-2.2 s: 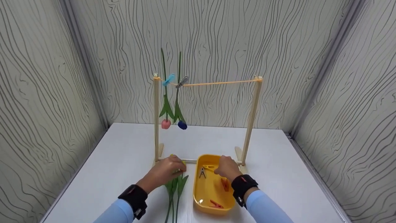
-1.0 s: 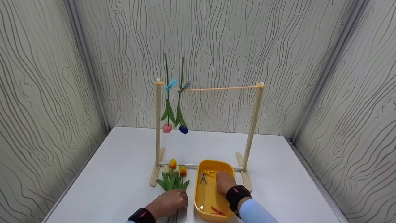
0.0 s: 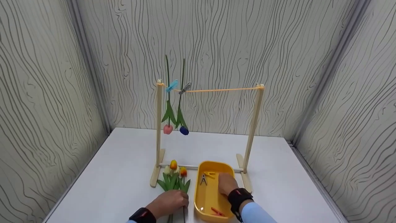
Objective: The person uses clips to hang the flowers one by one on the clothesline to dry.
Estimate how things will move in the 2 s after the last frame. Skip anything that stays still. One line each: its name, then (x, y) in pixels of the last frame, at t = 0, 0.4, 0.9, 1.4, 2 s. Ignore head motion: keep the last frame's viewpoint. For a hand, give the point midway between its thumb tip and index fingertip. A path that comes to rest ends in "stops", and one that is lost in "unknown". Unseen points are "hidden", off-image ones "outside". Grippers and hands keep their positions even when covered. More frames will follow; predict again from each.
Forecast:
red-orange tulip: (183, 186) (185, 185) (186, 180) (187, 173) (193, 137)
red clothespin: hidden hidden hidden (214, 164) (220, 123)
left hand: (193, 212) (195, 208) (195, 195) (197, 174) (200, 133)
right hand: (226, 188) (224, 186) (224, 183) (218, 172) (225, 124)

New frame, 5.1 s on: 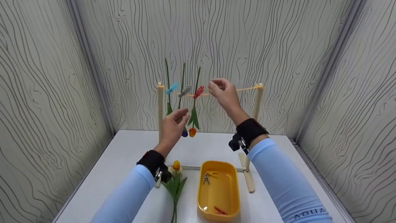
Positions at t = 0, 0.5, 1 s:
left hand: (194, 119) (193, 119) (193, 127)
right hand: (215, 89) (221, 98) (220, 119)

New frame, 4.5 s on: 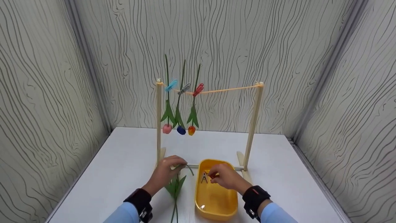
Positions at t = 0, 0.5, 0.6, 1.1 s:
yellow-orange tulip: (178, 167) (185, 149) (186, 148) (196, 132)
red clothespin: (213, 177) (216, 162) (216, 157) (218, 114)
left hand: (192, 171) (194, 148) (194, 146) (207, 127)
right hand: (213, 185) (217, 164) (218, 159) (225, 116)

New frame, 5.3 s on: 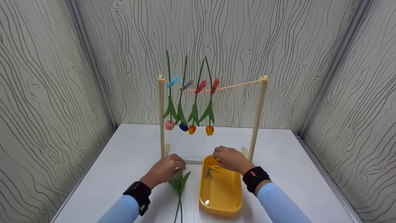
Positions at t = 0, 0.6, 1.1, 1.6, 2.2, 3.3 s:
white tulip: (174, 183) (174, 183) (173, 176) (174, 175) (172, 169) (206, 127)
gray clothespin: (209, 173) (207, 173) (206, 173) (205, 174) (209, 170) (231, 86)
left hand: (189, 175) (188, 200) (187, 194) (187, 190) (185, 176) (216, 121)
right hand: (219, 165) (217, 178) (214, 181) (214, 185) (213, 175) (238, 92)

